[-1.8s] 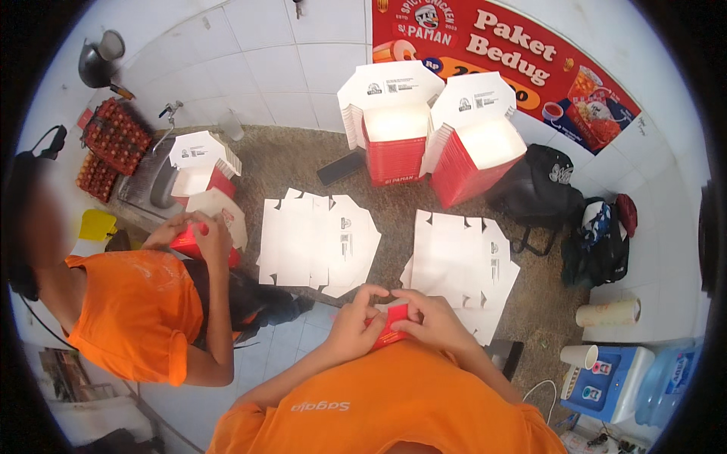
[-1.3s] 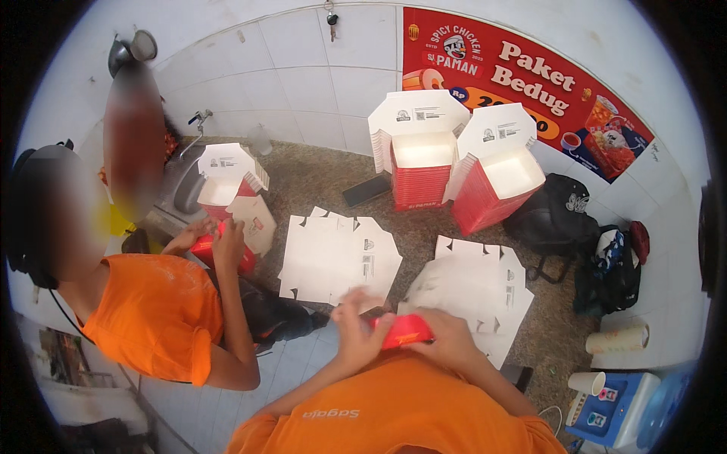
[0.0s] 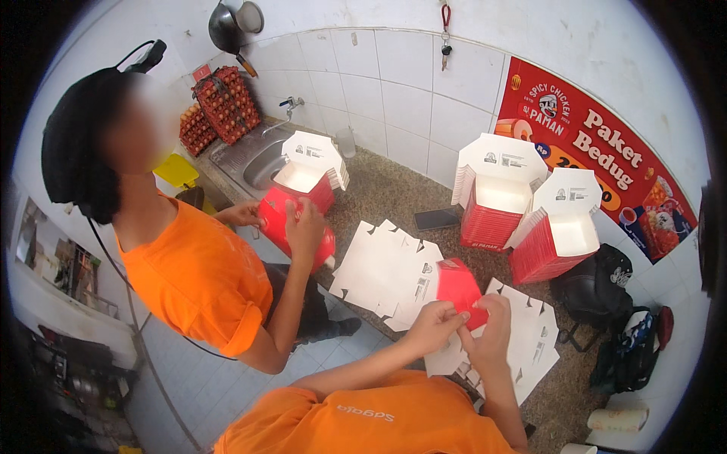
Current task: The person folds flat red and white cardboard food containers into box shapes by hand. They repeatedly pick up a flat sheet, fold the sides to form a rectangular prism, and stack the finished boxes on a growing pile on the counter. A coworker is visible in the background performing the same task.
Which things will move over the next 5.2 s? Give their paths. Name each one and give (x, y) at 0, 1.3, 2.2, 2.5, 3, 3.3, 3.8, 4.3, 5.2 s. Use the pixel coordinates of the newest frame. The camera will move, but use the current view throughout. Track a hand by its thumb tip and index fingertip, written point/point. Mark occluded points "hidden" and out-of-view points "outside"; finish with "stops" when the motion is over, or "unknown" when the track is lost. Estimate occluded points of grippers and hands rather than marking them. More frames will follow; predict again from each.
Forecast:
red and white cardboard food box: (458, 293) (596, 325) (564, 220) (565, 222) (568, 227) (579, 228) stops
red and white cardboard food box: (523, 329) (523, 329) (523, 329) (523, 329) (523, 329) (511, 327) (555, 314) (503, 297) (472, 361)
left hand: (463, 317)/(459, 325) (564, 369)/(594, 320) (540, 243)/(538, 221) (544, 243)/(555, 222) (516, 352)/(535, 328) (478, 360)/(484, 354) (525, 309)/(528, 310) (487, 319)/(495, 308) (454, 350)/(461, 312)
right hand: (462, 322)/(474, 307) (574, 317)/(571, 305) (587, 224)/(590, 212) (590, 217)/(590, 209) (595, 209)/(600, 212) (588, 289)/(587, 292) (477, 357)/(508, 335) (483, 327)/(503, 304) (459, 375)/(469, 346)

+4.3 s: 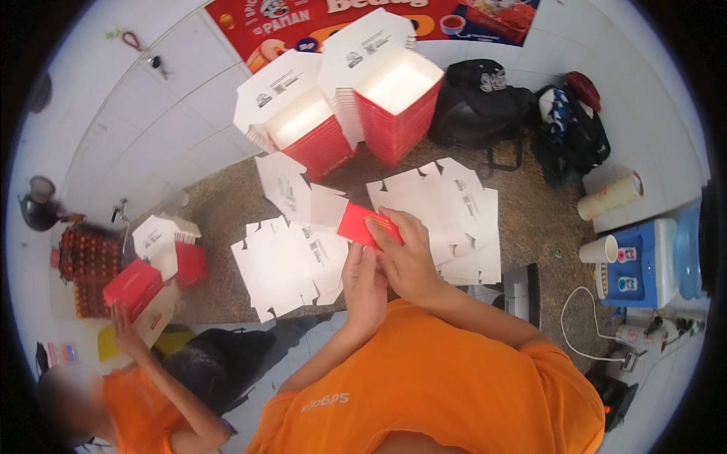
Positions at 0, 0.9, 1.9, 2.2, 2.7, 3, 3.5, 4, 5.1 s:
red and white cardboard food box: (358, 221) (380, 302) (308, 243) (326, 229) (380, 268) (382, 234) (451, 130) (385, 71) (391, 77)
left hand: (371, 246)/(371, 227) (373, 294)/(345, 259) (315, 240)/(323, 231) (347, 248)/(349, 236) (367, 271)/(359, 243) (381, 244)/(350, 214) (471, 198)/(449, 149) (391, 132)/(367, 118) (312, 158)/(269, 158)
right hand: (376, 254)/(371, 221) (396, 312)/(379, 281) (349, 259)/(348, 248) (358, 257)/(354, 236) (388, 256)/(391, 245) (394, 238)/(396, 247) (466, 91)/(433, 92) (412, 64)/(409, 49) (441, 71)/(447, 73)

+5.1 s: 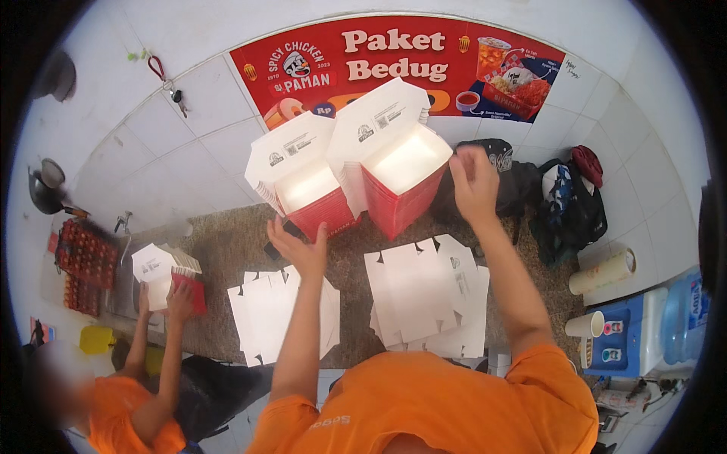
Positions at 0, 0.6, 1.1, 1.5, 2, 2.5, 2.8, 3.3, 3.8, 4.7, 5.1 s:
red and white cardboard food box: (418, 286) (420, 284) (435, 286) (379, 323) (391, 360) (377, 366) (369, 315) (336, 310) (331, 326) (386, 326) (464, 302)
left hand: (319, 222)/(278, 217) (424, 335)/(426, 316) (415, 296)/(425, 294) (384, 329)/(398, 328) (363, 352)/(366, 334) (362, 356)/(346, 319) (343, 339)/(331, 315) (327, 314)/(323, 296) (337, 327)/(345, 320) (401, 355)/(379, 316) (462, 361)/(478, 342)
right hand: (454, 158)/(460, 159) (456, 286)/(462, 283) (397, 364)/(416, 334) (387, 348)/(405, 303) (398, 347)/(389, 324) (383, 375)/(378, 346) (422, 319)/(421, 297) (373, 335)/(372, 334) (358, 345)/(365, 339) (398, 328)/(390, 330) (437, 276)/(426, 246)

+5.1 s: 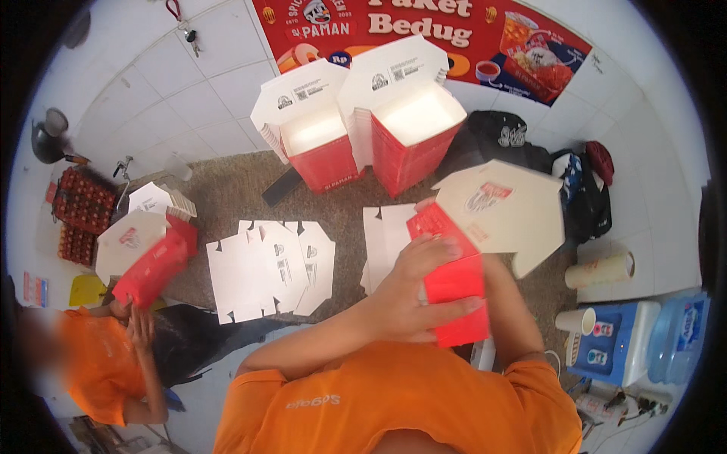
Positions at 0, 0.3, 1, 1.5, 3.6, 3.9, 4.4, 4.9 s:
red and white cardboard food box: (460, 261) (440, 105) (403, 111) (403, 114) (413, 107) stops
red and white cardboard food box: (389, 236) (389, 236) (389, 236) (389, 236) (366, 317) (364, 318) (292, 191) (333, 278)
left hand: (452, 326)/(472, 305) (424, 170)/(396, 126) (405, 156)/(389, 150) (433, 273)/(433, 240) (344, 307)/(340, 280) (346, 303)/(337, 265) (275, 186)/(282, 147) (300, 282)/(271, 235)
right hand: (433, 236)/(425, 204) (447, 93)/(448, 73) (438, 87)/(429, 80) (427, 76)/(439, 74) (370, 328)/(362, 303) (366, 315)/(362, 299) outside (344, 309)/(358, 247)

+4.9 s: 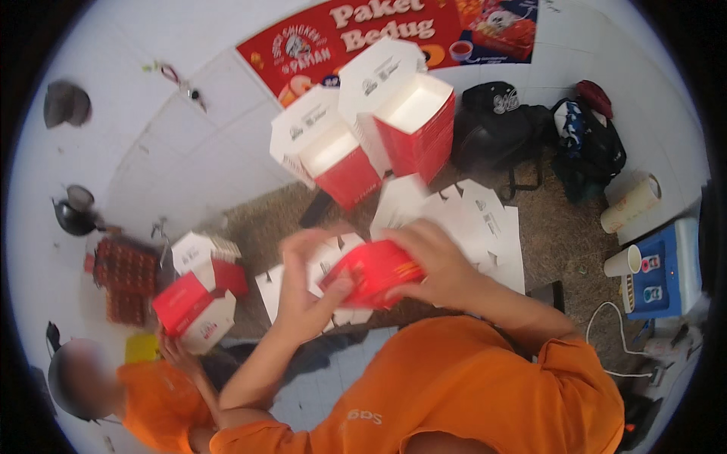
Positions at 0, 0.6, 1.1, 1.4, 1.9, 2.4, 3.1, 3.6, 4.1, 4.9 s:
red and white cardboard food box: (377, 269) (363, 255) (349, 248) (345, 275) (363, 266) (408, 303) (470, 173) (399, 93) (402, 105) (399, 106)
left hand: (346, 274)/(312, 238) (336, 269)/(341, 257) (333, 273)/(342, 260) (335, 274)/(342, 262) (383, 283)/(387, 280) (398, 302)/(386, 270) (477, 224)/(448, 177) (415, 150)/(385, 134) (415, 150)/(399, 140) (599, 401)/(615, 387)
right hand: (392, 291)/(390, 229) (386, 306)/(383, 289) (373, 287)/(377, 271) (373, 285)/(374, 271) (387, 291)/(381, 266) (417, 299)/(416, 291) (457, 116)/(440, 118) (425, 85)/(417, 73) (420, 81)/(416, 71) (403, 75)/(411, 66)

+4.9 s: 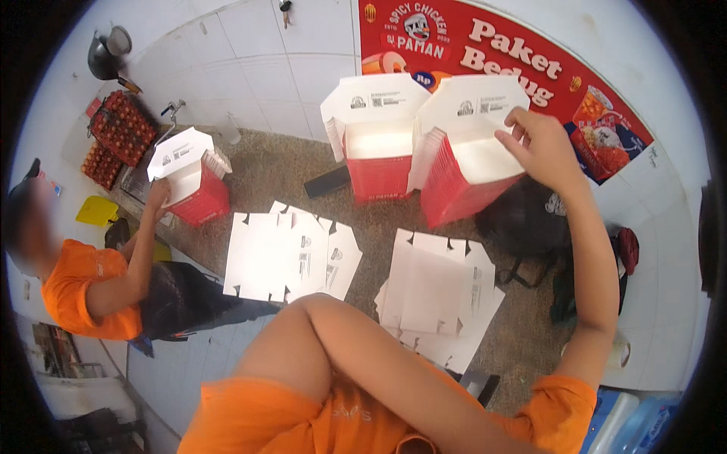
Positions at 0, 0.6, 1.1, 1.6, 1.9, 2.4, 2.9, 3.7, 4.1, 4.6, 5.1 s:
red and white cardboard food box: (434, 284) (437, 284) (387, 272) (344, 272) (363, 289) (363, 322) (365, 308) (347, 258) (334, 278) (376, 304) (374, 324)
left hand: outside (422, 317)/(420, 308) (394, 281)/(402, 275) (350, 289)/(362, 287) (346, 296)/(353, 285) (353, 317)/(352, 277) (334, 299)/(320, 265) (322, 261)/(331, 249) (342, 277)/(347, 268) (356, 307)/(360, 288) (366, 314)/(366, 310)
right hand: (506, 130)/(517, 127) (474, 316)/(474, 314) (383, 326)/(407, 293) (357, 307)/(359, 278) (384, 303)/(387, 272) (375, 321)/(371, 301) (372, 328)/(383, 292) (360, 305)/(365, 303) (359, 306)/(366, 301) (410, 289)/(418, 271) (385, 320)/(391, 314)

